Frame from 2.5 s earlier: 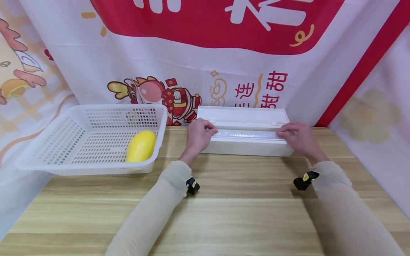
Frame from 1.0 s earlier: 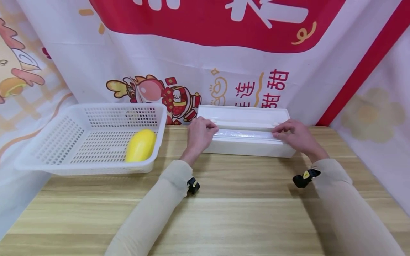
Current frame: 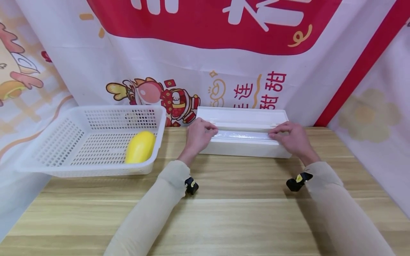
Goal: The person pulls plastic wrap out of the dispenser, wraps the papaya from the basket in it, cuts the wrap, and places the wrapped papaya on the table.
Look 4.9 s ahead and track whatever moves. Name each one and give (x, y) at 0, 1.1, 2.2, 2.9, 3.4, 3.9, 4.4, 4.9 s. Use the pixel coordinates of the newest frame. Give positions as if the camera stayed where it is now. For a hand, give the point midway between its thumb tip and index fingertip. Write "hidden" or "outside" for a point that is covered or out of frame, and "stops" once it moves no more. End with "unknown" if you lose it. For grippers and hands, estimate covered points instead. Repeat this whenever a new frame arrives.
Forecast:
left hand: (215, 130) (212, 132) (217, 131) (228, 131) (228, 128) (229, 126) (228, 127) (213, 130)
right hand: (265, 133) (263, 134) (264, 134) (265, 134) (264, 132) (264, 133) (269, 130) (271, 125)

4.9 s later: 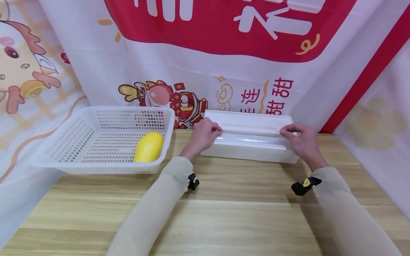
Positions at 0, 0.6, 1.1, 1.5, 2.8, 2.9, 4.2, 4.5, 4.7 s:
clear plastic wrap sheet: (250, 134) (250, 130) (252, 125) (254, 120) (262, 100) (262, 98) (269, 78) (272, 81) (272, 85)
left hand: (220, 133) (215, 119) (214, 107) (215, 98) (216, 54) (216, 50) (217, 11) (217, 16) (214, 21)
right hand: (277, 130) (280, 125) (286, 116) (292, 108) (314, 65) (316, 61) (344, 23) (359, 28) (363, 34)

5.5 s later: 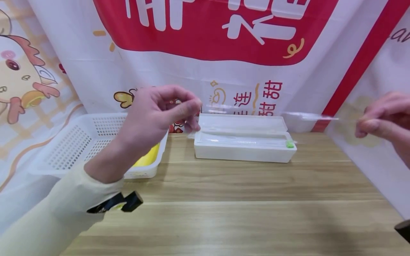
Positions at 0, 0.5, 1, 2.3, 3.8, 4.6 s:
clear plastic wrap sheet: (263, 128) (258, 162) (253, 185) (246, 200) stops
left hand: (197, 108) (196, 166) (191, 200) (193, 254) (193, 237) (153, 133)
right hand: (354, 122) (342, 177) (324, 213) outside (303, 255) outside

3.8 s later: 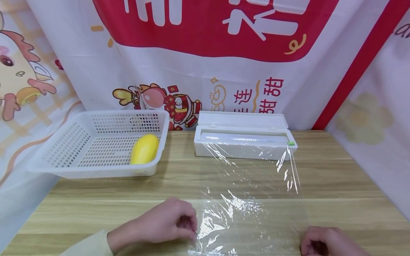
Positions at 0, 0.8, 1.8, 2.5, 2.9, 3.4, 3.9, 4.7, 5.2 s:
yellow papaya: (145, 150) (145, 150) (145, 150) (146, 148) (147, 148) (146, 143) (153, 126) (235, 146) (259, 178)
left hand: (193, 235) (152, 131) (141, 136) (143, 140) (145, 138) (144, 130) (152, 111) (236, 144) (262, 178)

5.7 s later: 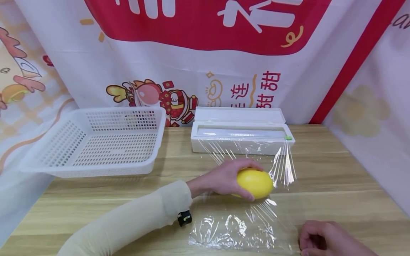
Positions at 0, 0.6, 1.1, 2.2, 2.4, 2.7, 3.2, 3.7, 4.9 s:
clear plastic wrap sheet: (245, 195) (245, 196) (245, 195) (245, 196) (245, 196) (246, 197) (245, 196) (245, 196) (248, 182)
left hand: (255, 185) (254, 187) (254, 186) (252, 186) (252, 185) (248, 185) (231, 205) (195, 243) (195, 206)
right hand: (300, 250) (300, 250) (303, 249) (300, 251) (303, 255) outside (303, 255) (302, 252) (307, 218)

